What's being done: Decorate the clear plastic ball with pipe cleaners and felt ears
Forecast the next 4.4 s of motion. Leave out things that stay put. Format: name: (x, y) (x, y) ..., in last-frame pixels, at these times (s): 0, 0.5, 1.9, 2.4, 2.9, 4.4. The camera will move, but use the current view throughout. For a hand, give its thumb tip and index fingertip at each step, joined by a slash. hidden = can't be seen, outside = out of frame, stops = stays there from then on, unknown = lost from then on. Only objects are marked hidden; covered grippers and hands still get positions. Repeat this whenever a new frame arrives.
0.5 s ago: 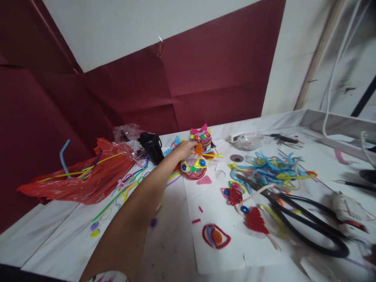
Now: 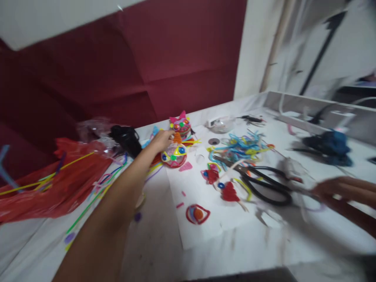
white hot glue gun: (295, 175) (303, 179) hidden hidden hidden (184, 143)

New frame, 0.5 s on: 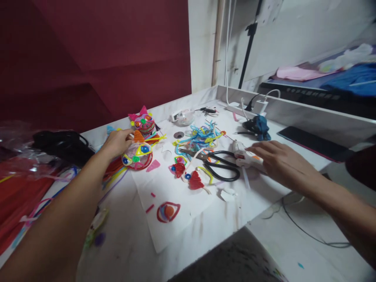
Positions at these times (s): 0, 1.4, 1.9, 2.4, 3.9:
white hot glue gun: (244, 157) hidden hidden hidden (144, 143)
left hand: (131, 141)/(136, 135) (133, 140)/(137, 137) (133, 141)/(137, 142) (133, 142)/(137, 144) (132, 143)/(136, 145)

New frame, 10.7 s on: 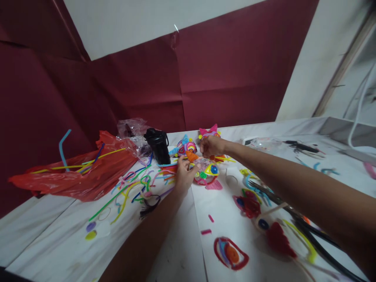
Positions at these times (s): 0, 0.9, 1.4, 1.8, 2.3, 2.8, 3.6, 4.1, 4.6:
right hand: (206, 157)/(203, 154) (208, 157)/(202, 148) (199, 147)/(203, 147) (218, 136)/(213, 145) (220, 173)/(216, 165) (223, 178)/(218, 169) (210, 175)/(208, 167) stops

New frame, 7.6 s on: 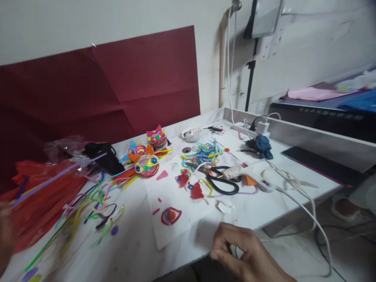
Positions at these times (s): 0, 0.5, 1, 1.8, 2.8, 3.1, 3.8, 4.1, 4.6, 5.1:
light purple pipe cleaner: hidden (168, 263) (158, 242) (150, 176) (146, 159) (145, 153) (142, 161) (142, 161) (146, 167) (146, 166)
right hand: (209, 248)/(217, 262) (172, 245)/(157, 235) (212, 222)/(199, 234) (167, 180)/(171, 188) (163, 151)/(161, 155) (162, 151)/(159, 154) (157, 158)/(156, 162) (157, 160)/(159, 163) (153, 168)/(158, 168) (150, 169)/(156, 168)

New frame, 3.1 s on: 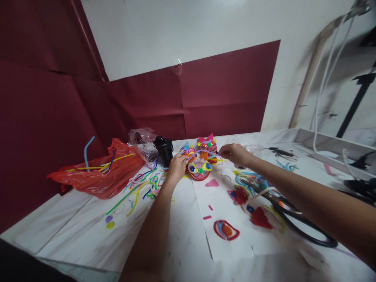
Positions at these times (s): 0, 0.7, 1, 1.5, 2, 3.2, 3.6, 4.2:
light purple pipe cleaner: (204, 152) (202, 159) (202, 159) (207, 165) (208, 164) (219, 172) (217, 174) (216, 177)
left hand: (185, 160)/(190, 159) (184, 160)/(190, 158) (186, 164)/(193, 163) (191, 172)/(196, 175) (192, 174)/(198, 174) (191, 169)/(198, 171) stops
right hand: (223, 155)/(218, 157) (217, 161)/(213, 163) (218, 163)/(218, 166) (215, 168)/(219, 170) (213, 168)/(219, 170) (213, 170)/(217, 172) (211, 171)/(214, 173) (211, 172)/(214, 169)

